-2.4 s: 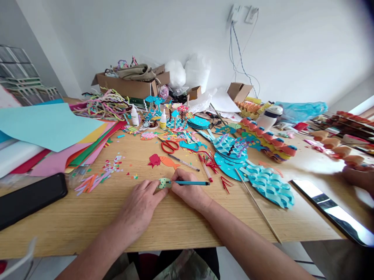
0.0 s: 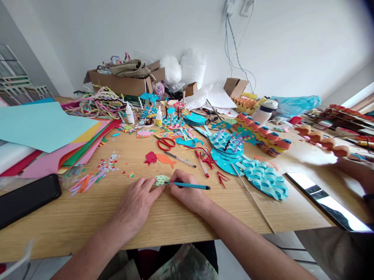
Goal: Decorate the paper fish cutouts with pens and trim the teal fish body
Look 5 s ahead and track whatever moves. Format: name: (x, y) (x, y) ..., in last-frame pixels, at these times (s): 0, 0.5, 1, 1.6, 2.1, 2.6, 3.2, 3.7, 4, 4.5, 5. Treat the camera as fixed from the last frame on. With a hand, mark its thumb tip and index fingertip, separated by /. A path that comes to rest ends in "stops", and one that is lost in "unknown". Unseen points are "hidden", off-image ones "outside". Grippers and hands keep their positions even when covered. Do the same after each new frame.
teal marker pen: (188, 185) (188, 185) (188, 185) (193, 185) (190, 186) (189, 186) (188, 186) (187, 186) (188, 186) (196, 182) (194, 174)
left hand: (152, 192)/(165, 186) (152, 192)/(166, 185) (152, 191)/(166, 185) (151, 192)/(167, 185) (151, 191)/(165, 185) (151, 191)/(165, 185) (151, 191)/(166, 185) (152, 192)/(165, 186) (151, 191)/(165, 185) (149, 192)/(165, 185) (141, 191)/(161, 183)
right hand: (173, 185)/(172, 185) (173, 184)/(172, 186) (173, 185)/(172, 186) (173, 182)/(175, 183) (174, 185)/(173, 186) (174, 185)/(173, 186) (173, 185)/(172, 186) (173, 185)/(171, 186) (173, 185)/(171, 187) (178, 180)/(178, 181) (179, 179)/(178, 179)

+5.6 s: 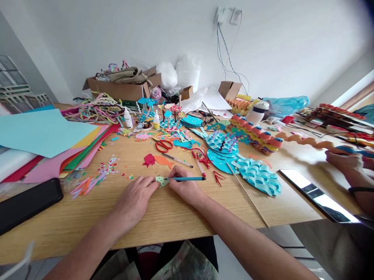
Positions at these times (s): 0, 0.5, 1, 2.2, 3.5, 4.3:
left hand: (143, 190)/(159, 186) (143, 190)/(159, 186) (145, 190)/(160, 186) (152, 188)/(161, 185) stops

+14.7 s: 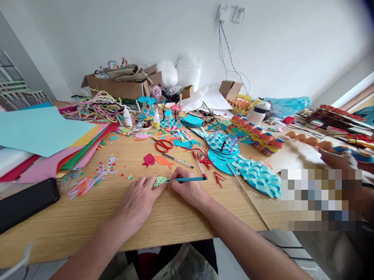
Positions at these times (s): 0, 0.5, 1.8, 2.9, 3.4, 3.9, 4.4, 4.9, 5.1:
teal marker pen: (188, 180) (188, 179) (192, 161) (190, 163) stops
left hand: (153, 191)/(166, 185) (153, 191)/(165, 184) (147, 183)/(153, 179) (145, 171)/(156, 173) (155, 188)/(160, 177) (155, 186)/(162, 174) (151, 181)/(163, 170) (152, 181)/(162, 177) (151, 181)/(161, 177)
right hand: (173, 182)/(172, 183) (173, 182)/(172, 182) (193, 163)/(187, 156) (178, 180)/(173, 175) (177, 182)/(175, 182) stops

